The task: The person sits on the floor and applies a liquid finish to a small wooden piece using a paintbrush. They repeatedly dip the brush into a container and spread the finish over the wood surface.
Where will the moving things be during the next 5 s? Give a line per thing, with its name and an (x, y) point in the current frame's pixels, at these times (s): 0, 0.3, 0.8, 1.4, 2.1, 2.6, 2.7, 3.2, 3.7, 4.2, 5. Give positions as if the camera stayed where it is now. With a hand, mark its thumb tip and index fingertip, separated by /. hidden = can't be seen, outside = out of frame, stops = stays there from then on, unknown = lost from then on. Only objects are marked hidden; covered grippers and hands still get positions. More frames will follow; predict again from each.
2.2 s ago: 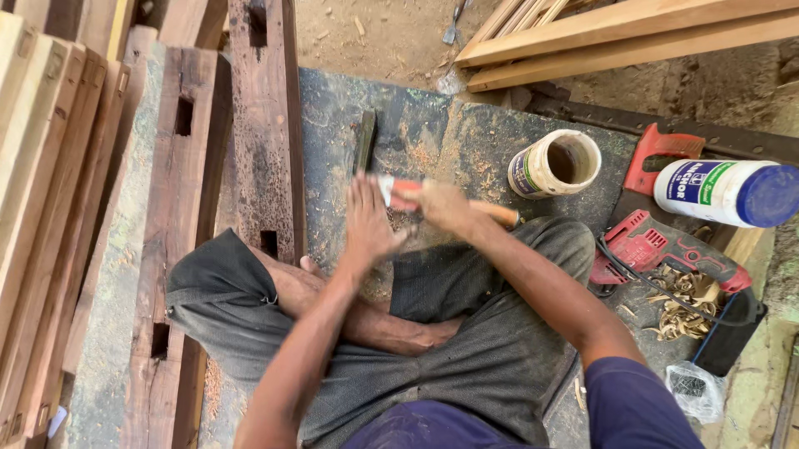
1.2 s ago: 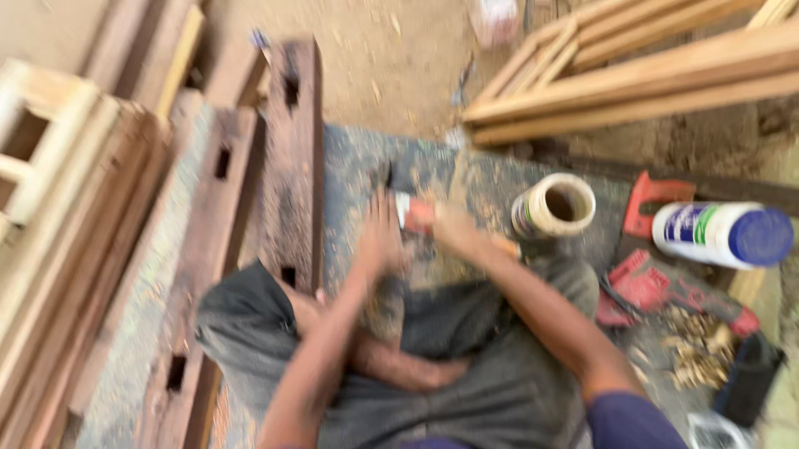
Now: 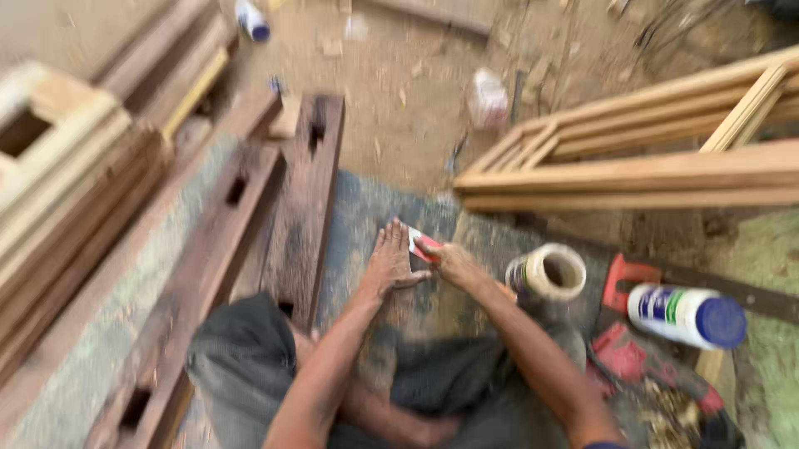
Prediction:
wide orange chisel with wooden handle: (432, 251) (432, 241) (425, 271) (423, 268) (423, 263) (423, 267) (424, 262) (422, 276) (427, 239) (432, 221) (427, 263)
left hand: (428, 273)/(398, 222) (432, 271)/(398, 219) (427, 288)/(389, 238) (429, 286)/(390, 234) (424, 283)/(391, 232) (421, 283)/(391, 230) (424, 287)/(389, 236) (424, 293)/(389, 245) (429, 261)/(400, 212) (429, 242)/(405, 191) (426, 280)/(395, 231)
right hand: (430, 261)/(414, 237) (424, 244)/(422, 237) (429, 276)/(407, 255) (419, 268)/(407, 255) (418, 273)/(406, 255) (421, 269)/(415, 254) (431, 271)/(408, 254) (421, 279)/(407, 263) (425, 249)/(418, 235) (419, 235)/(412, 210) (425, 272)/(406, 250)

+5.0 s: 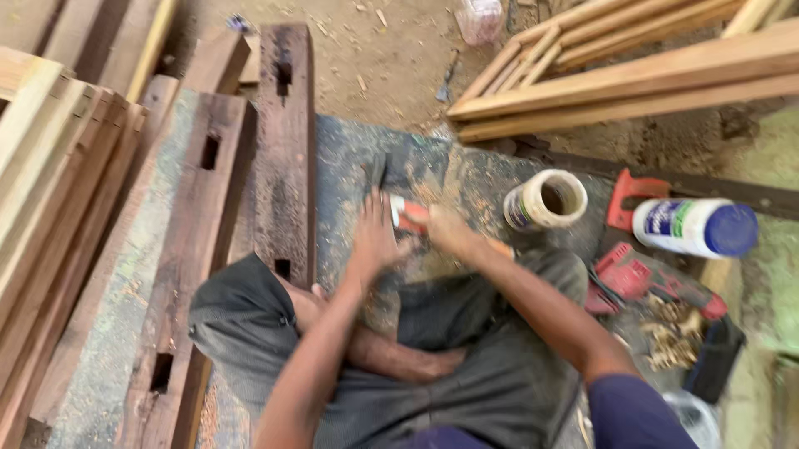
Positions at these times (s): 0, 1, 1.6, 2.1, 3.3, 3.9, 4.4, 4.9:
wide orange chisel with wooden handle: (419, 218) (420, 174) (415, 227) (445, 256) (430, 217) (420, 213) (416, 218) (421, 230)
left hand: (420, 235)/(382, 189) (419, 201)/(387, 150) (348, 218)/(318, 197) (422, 202)/(413, 210) (336, 186)/(338, 177) (408, 222)/(380, 188) (408, 229)/(380, 195) (420, 241)/(383, 204)
right hand: (419, 227)/(397, 208) (416, 190)/(406, 169) (418, 232)/(407, 217) (450, 249)/(429, 251) (421, 235)/(417, 200) (405, 226)/(404, 198) (407, 223)/(401, 207) (408, 237)/(394, 215)

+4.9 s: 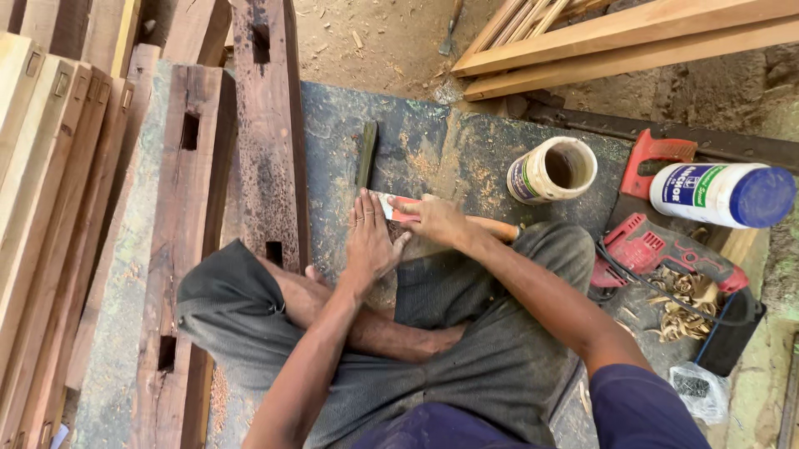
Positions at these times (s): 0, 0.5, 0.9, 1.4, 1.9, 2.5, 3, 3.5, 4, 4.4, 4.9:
wide orange chisel with wooden handle: (411, 210) (409, 183) (409, 154) (412, 171) (410, 199) (413, 209) (409, 202) (408, 153) (410, 151) (412, 188) (447, 172)
left hand: (410, 221)/(369, 183) (413, 214)/(372, 164) (407, 188)/(370, 130) (413, 205)/(373, 154) (419, 224)/(372, 174) (418, 235)/(371, 187) (417, 220)/(371, 172) (415, 189)/(373, 134) (409, 185)/(376, 125) (417, 213)/(375, 164) (391, 239)/(388, 249)
right hand: (397, 218)/(380, 196) (398, 196)/(391, 173) (397, 169)/(390, 141) (399, 184)/(392, 164) (404, 204)/(392, 184) (401, 217)/(392, 196) (395, 207)/(386, 182) (396, 174)/(391, 148) (398, 164)/(393, 140) (403, 201)/(395, 182) (437, 162)/(436, 145)

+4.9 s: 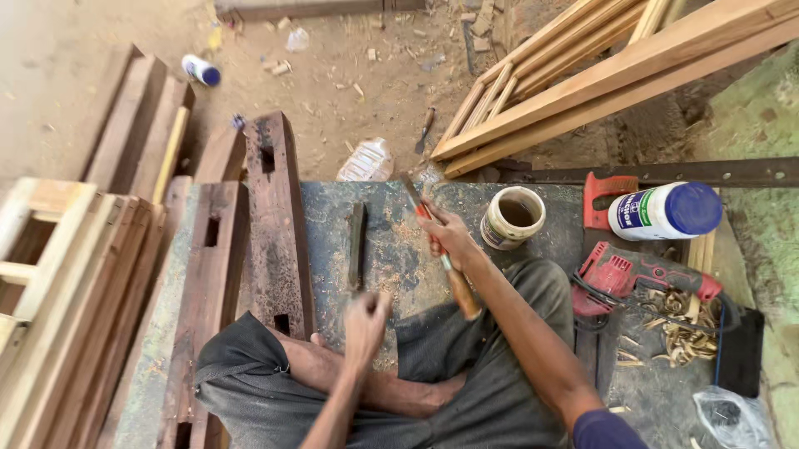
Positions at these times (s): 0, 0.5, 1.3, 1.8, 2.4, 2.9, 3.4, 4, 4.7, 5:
wide orange chisel with wooden handle: (432, 232) (441, 251) (443, 249) (441, 250) (442, 247) (408, 259) (396, 267) (400, 260) stops
left hand: (387, 292)/(388, 304) (429, 362)/(424, 387) (411, 366)/(400, 382) (418, 380)/(408, 394) (353, 328)/(343, 317) (378, 237)/(363, 223) (359, 218)/(360, 240) (373, 223)/(360, 218) (363, 222)/(369, 236) (345, 216)/(347, 221)
right hand: (420, 224)/(420, 212) (431, 226)/(428, 206) (433, 227)/(429, 208) (436, 230)/(433, 212) (435, 224)/(429, 221) (419, 238)/(397, 256) (406, 248)/(390, 273) (412, 244)/(395, 268) (409, 241)/(394, 266) (405, 246)/(393, 269)

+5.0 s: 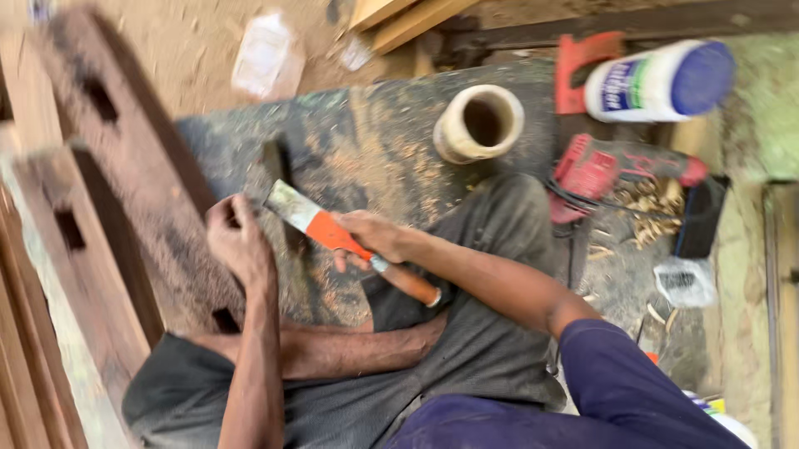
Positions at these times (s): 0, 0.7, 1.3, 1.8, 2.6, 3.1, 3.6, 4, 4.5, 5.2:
wide orange chisel with wooden handle: (337, 237) (330, 217) (341, 206) (364, 198) (376, 230) (374, 240) (367, 252) (355, 220) (360, 225) (398, 227)
left hand: (242, 197)/(250, 201) (466, 124)/(462, 126) (462, 130)/(463, 135) (473, 142)/(478, 142) (383, 226)/(343, 192) (338, 195)/(304, 177) (312, 204)/(319, 210) (297, 196)/(291, 196) (314, 210)/(299, 206) (419, 237)/(392, 201)
right hand: (337, 215)/(330, 245) (348, 218)/(345, 236) (351, 223)/(353, 233) (366, 202)/(365, 211) (375, 210)/(369, 234) (378, 219)/(365, 243) (375, 254)/(367, 269) (421, 283)/(415, 252) (429, 273)/(422, 238) (462, 254)/(446, 226)

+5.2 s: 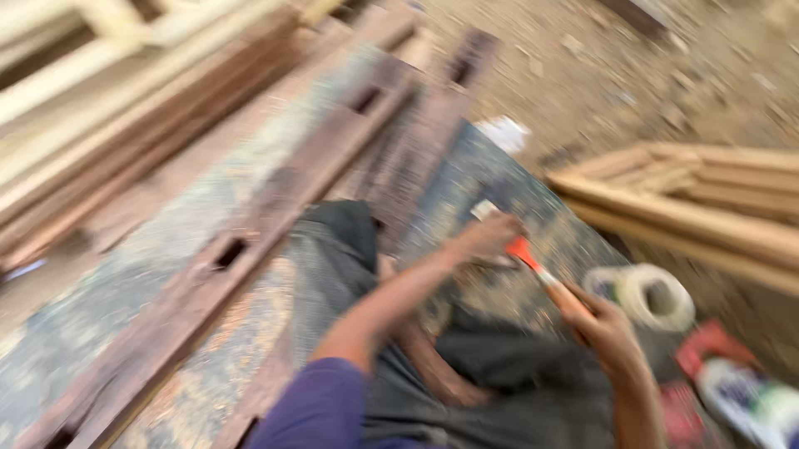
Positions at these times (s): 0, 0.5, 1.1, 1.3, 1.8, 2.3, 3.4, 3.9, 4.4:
wide orange chisel with wooden handle: (523, 253) (544, 272) (531, 248) (549, 226) (550, 220) (528, 239) (531, 242) (552, 186) (558, 188)
left hand: (517, 275)/(527, 236) (543, 288)/(534, 255) (539, 262)/(529, 239) (558, 227)/(540, 221) (558, 216)/(532, 214) (540, 225)/(518, 229) (542, 223)/(522, 228) (562, 180)/(537, 188) (568, 179)/(543, 186)
right hand: (568, 314)/(565, 288) (590, 280)/(580, 277) (597, 297)/(592, 268) (602, 280)/(601, 255) (603, 269)/(602, 243) (594, 280)/(592, 253) (590, 272)/(586, 250) (607, 230)/(608, 215) (610, 229)/(608, 211)

